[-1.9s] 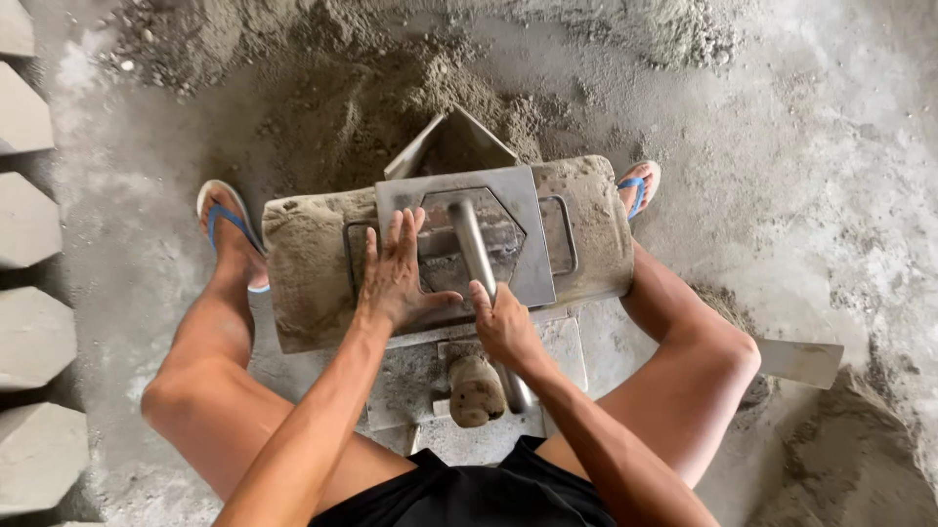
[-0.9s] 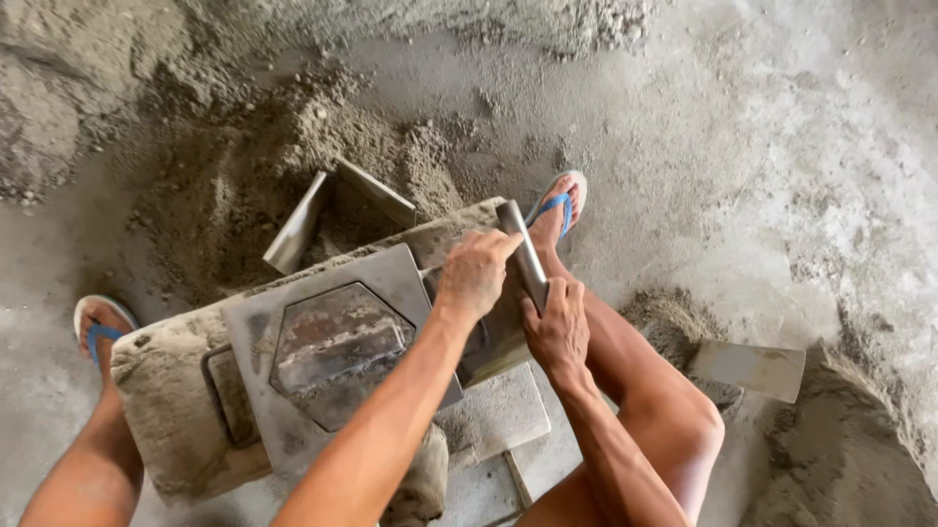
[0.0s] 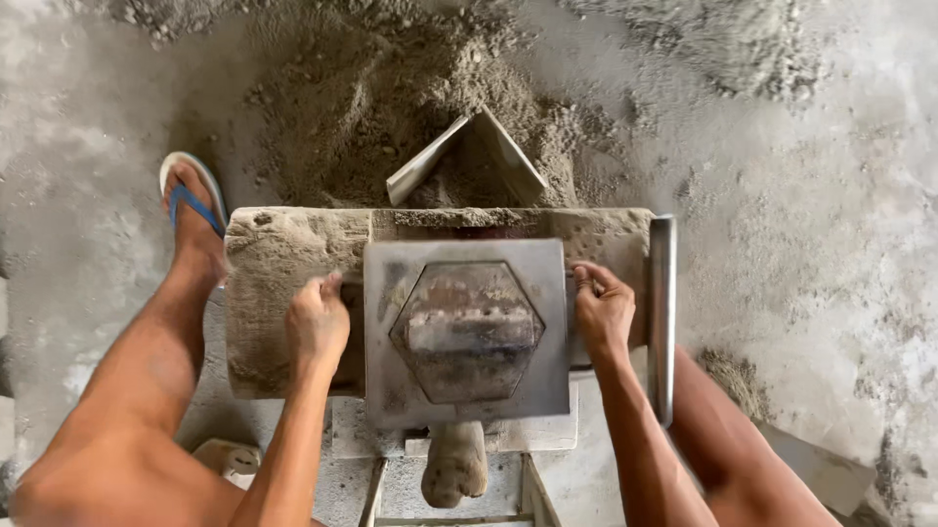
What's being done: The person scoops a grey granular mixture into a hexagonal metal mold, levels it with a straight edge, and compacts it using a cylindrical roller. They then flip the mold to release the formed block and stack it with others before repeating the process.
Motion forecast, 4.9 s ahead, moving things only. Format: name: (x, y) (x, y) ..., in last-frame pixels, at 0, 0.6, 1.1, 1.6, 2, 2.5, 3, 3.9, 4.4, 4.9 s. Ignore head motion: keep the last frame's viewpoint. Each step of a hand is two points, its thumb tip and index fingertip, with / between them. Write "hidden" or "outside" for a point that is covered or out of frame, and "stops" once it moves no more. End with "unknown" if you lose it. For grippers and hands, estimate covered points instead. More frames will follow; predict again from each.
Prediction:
square metal mold with hexagonal cavity and handles: (466, 332) (473, 439) (465, 418) (440, 434) stops
rusty hexagonal metal press lid: (467, 331) (472, 440) (470, 493) (470, 493) (470, 493) (470, 493) (472, 517) (437, 420) (254, 308) (252, 301)
left hand: (335, 271)/(343, 292) (335, 376)/(349, 398) (366, 395)/(378, 409) (348, 415)/(361, 411) (137, 275)/(141, 248) (141, 258)/(141, 233) outside/(457, 511) (445, 499)/(421, 444) (264, 315)/(221, 318) (303, 436)/(358, 421)
right hand: (578, 263)/(572, 257) (590, 376)/(584, 372) (562, 389)/(550, 398) (519, 398)/(503, 376) (304, 414)/(260, 395) (277, 290)/(239, 252) (499, 493)/(471, 459) (459, 494)/(437, 467) (246, 296)/(222, 298) (537, 417)/(524, 389)

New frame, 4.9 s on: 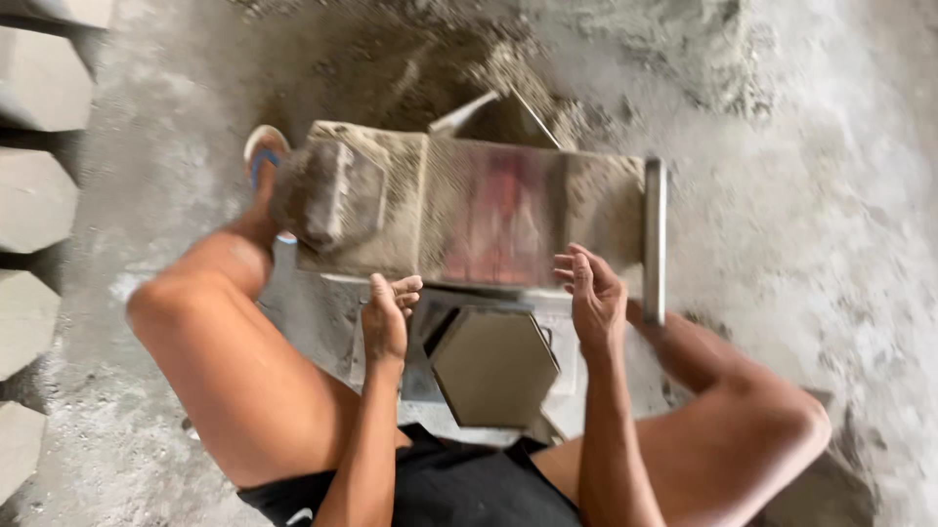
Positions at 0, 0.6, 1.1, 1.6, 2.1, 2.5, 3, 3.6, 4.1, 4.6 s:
hexagonal concrete block: (494, 367) (495, 379) (500, 153) hidden hidden hidden hidden hidden hidden hidden
left hand: (382, 278)/(421, 283) (416, 310)/(458, 307) outside unknown
right hand: (579, 257)/(566, 246) (592, 323)/(542, 315) outside unknown

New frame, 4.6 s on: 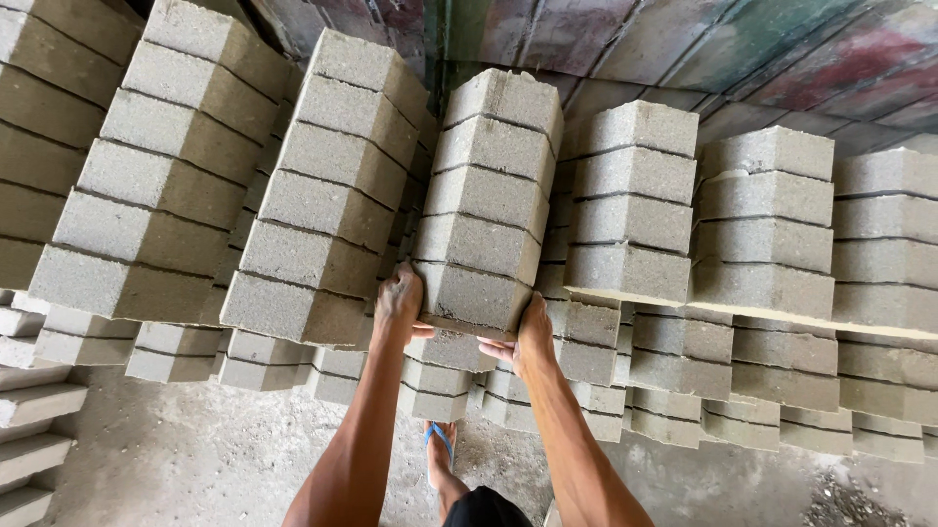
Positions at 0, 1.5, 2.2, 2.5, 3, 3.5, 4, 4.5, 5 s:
black hexagonal base plate: (467, 329) outside outside outside outside outside outside stops
left hand: (403, 272)/(408, 288) outside/(429, 511) outside outside outside outside outside outside outside
right hand: (535, 290)/(514, 301) outside outside outside outside outside outside outside outside

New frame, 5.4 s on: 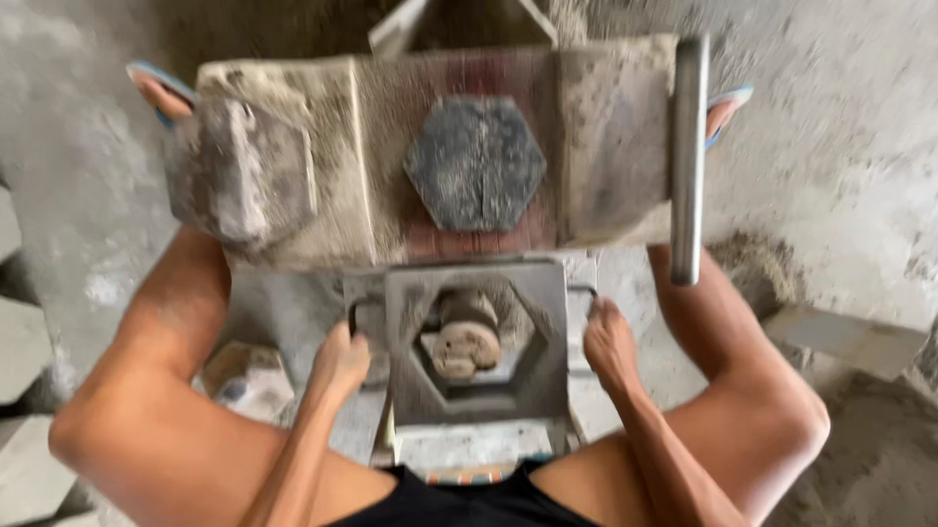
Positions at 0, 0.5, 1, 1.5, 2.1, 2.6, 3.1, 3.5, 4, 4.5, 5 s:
square metal mold with hexagonal cavity and handles: (478, 343) (476, 180) (471, 162) stops
pale flat scraper plate: (399, 25) (399, 25) (399, 25) outside outside outside outside outside outside (371, 20) (395, 76)
grey metal scraper plate: (531, 21) (531, 21) (531, 21) outside outside outside outside outside outside (454, 79) (534, 109)
left hand: (359, 331)/(354, 332) (320, 172)/(312, 165) (312, 137)/(298, 128) (423, 2)/(407, 3) outside (393, 6)/(396, 19) outside outside outside/(296, 0) (370, 97)/(355, 70) (390, 137)/(388, 109)
right hand: (596, 301)/(589, 324) (632, 145)/(614, 156) (608, 122)/(614, 129) outside outside outside outside/(506, 7) outside outside/(571, 3) (487, 69)/(436, 63) (526, 141)/(522, 50)

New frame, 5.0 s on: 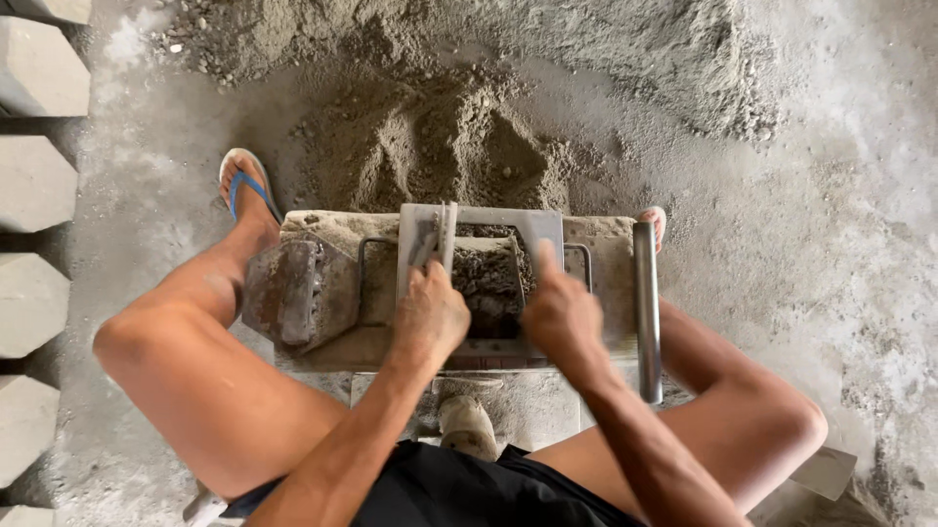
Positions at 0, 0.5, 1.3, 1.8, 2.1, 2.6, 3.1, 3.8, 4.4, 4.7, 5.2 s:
pale flat scraper plate: (444, 246) (482, 178) (432, 129) (419, 140) (422, 134) (403, 134) (462, 241) (495, 250) (465, 109) (448, 172) (436, 185)
grey metal scraper plate: (539, 271) (498, 278) (505, 149) (466, 203) (489, 178) (479, 179) (527, 242) (495, 312) (572, 123) (479, 173) (494, 182)
left hand: (442, 293)/(438, 269) (451, 211)/(475, 192) (426, 140)/(421, 134) (417, 150)/(412, 147) (416, 147)/(412, 144) (400, 149)/(388, 141) (451, 295)/(446, 265) (458, 261)/(483, 244) (445, 136)/(447, 132) (430, 192)/(431, 186) (391, 226)/(382, 238)
right hand: (539, 304)/(536, 242) (537, 275)/(534, 270) (525, 161)/(521, 160) (483, 200)/(490, 206) (503, 168)/(507, 182) (504, 178)/(499, 188) (550, 295)/(542, 256) (540, 305)/(532, 305) (570, 154)/(575, 158) (496, 198)/(498, 184) (592, 233)/(593, 226)

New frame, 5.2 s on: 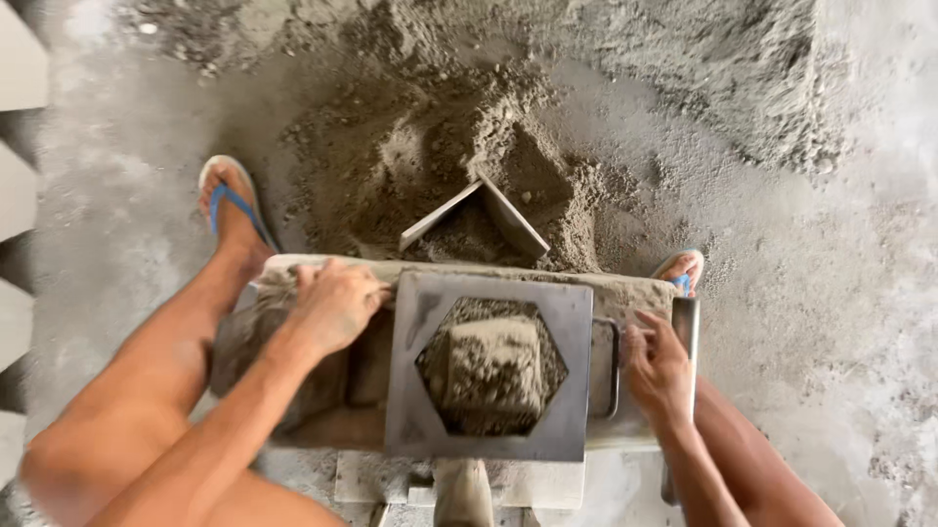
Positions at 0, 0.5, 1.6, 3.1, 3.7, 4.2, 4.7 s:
steel cylindrical rod: (683, 384) (683, 384) hidden (685, 387) (536, 487) (546, 479) (554, 490)
wooden hexagonal tamper with handle: hidden hidden outside (521, 371) (492, 376) (488, 384) (494, 388)
left hand: (385, 288)/(374, 297) (364, 307)/(373, 317) (206, 512)/(209, 516) (578, 404)/(557, 349) (467, 382)/(458, 333) (466, 394)/(457, 352) (463, 372)/(462, 337)
right hand: (631, 319)/(632, 303) (609, 347)/(610, 328) (168, 510)/(174, 504) (723, 362)/(713, 362) (523, 471)/(522, 484) (539, 440)/(520, 471) (553, 434)/(530, 468)

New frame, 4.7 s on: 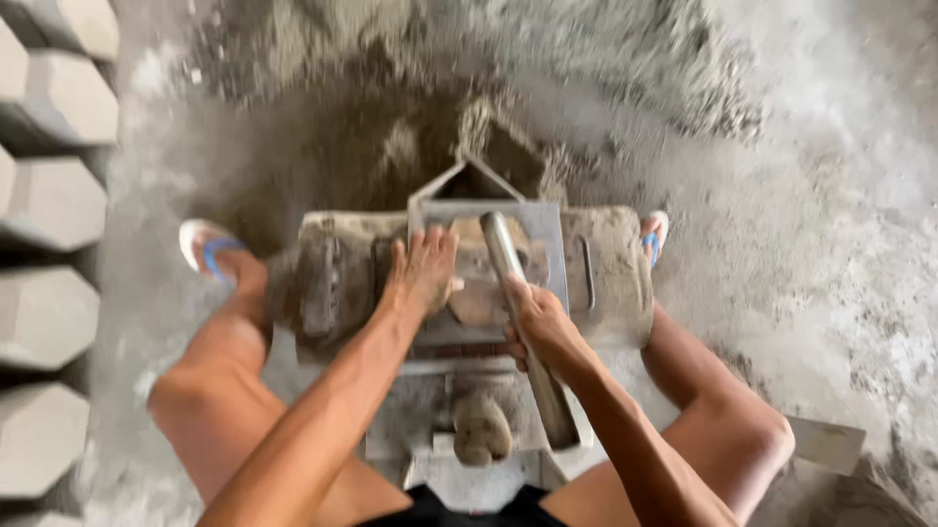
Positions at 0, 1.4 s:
steel cylindrical rod: (529, 329) (576, 280)
left hand: (452, 260)/(449, 230) (508, 285)/(502, 239)
right hand: (516, 256)/(505, 296) (596, 292)/(606, 277)

